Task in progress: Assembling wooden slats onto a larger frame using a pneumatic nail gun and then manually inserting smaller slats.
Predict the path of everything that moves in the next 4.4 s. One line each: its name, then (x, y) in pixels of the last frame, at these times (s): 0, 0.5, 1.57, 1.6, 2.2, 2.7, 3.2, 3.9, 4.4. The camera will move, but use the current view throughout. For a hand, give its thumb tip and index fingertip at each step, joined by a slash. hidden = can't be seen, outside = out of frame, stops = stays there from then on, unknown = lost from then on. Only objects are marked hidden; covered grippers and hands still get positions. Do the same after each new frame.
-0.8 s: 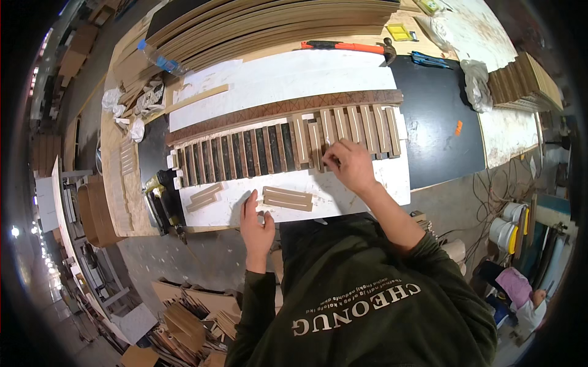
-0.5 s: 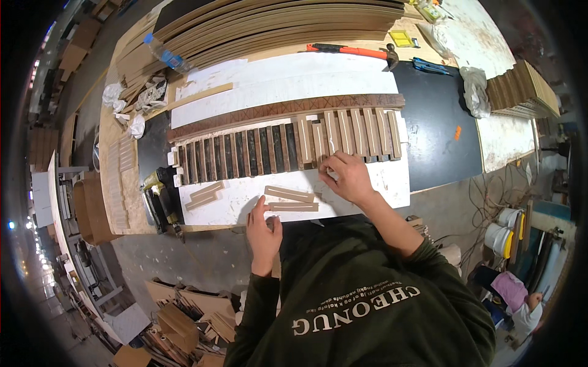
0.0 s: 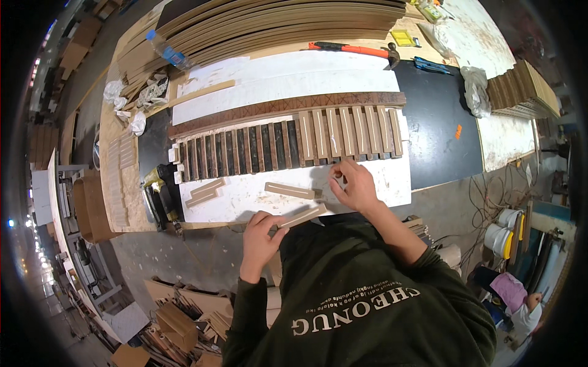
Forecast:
small wooden slat with glue line: (302, 217) (294, 172) (291, 140) stops
small wooden slat with glue line: (290, 191) (326, 202) (362, 192) (358, 192) (281, 173) (276, 142) (270, 145) stops
small wooden slat with glue line: (201, 198) (201, 198) (201, 198) (201, 198) (201, 198) (201, 198) (215, 201) (270, 176) (253, 168)
left hand: (283, 228)/(279, 218) (297, 194)/(288, 182) (335, 206)/(333, 182) (334, 209)/(333, 187) (287, 190)/(277, 180) (291, 163)/(275, 149) (208, 222)/(192, 207) (278, 195)/(270, 184) (257, 175)/(242, 161)
right hand: (329, 181)/(333, 172) (349, 209)/(348, 196) (374, 194)/(376, 181) (369, 194)/(370, 181) (341, 206)/(337, 182) (342, 207)/(337, 185) (344, 200)/(339, 178) (332, 202)/(330, 186) (345, 197)/(342, 178)

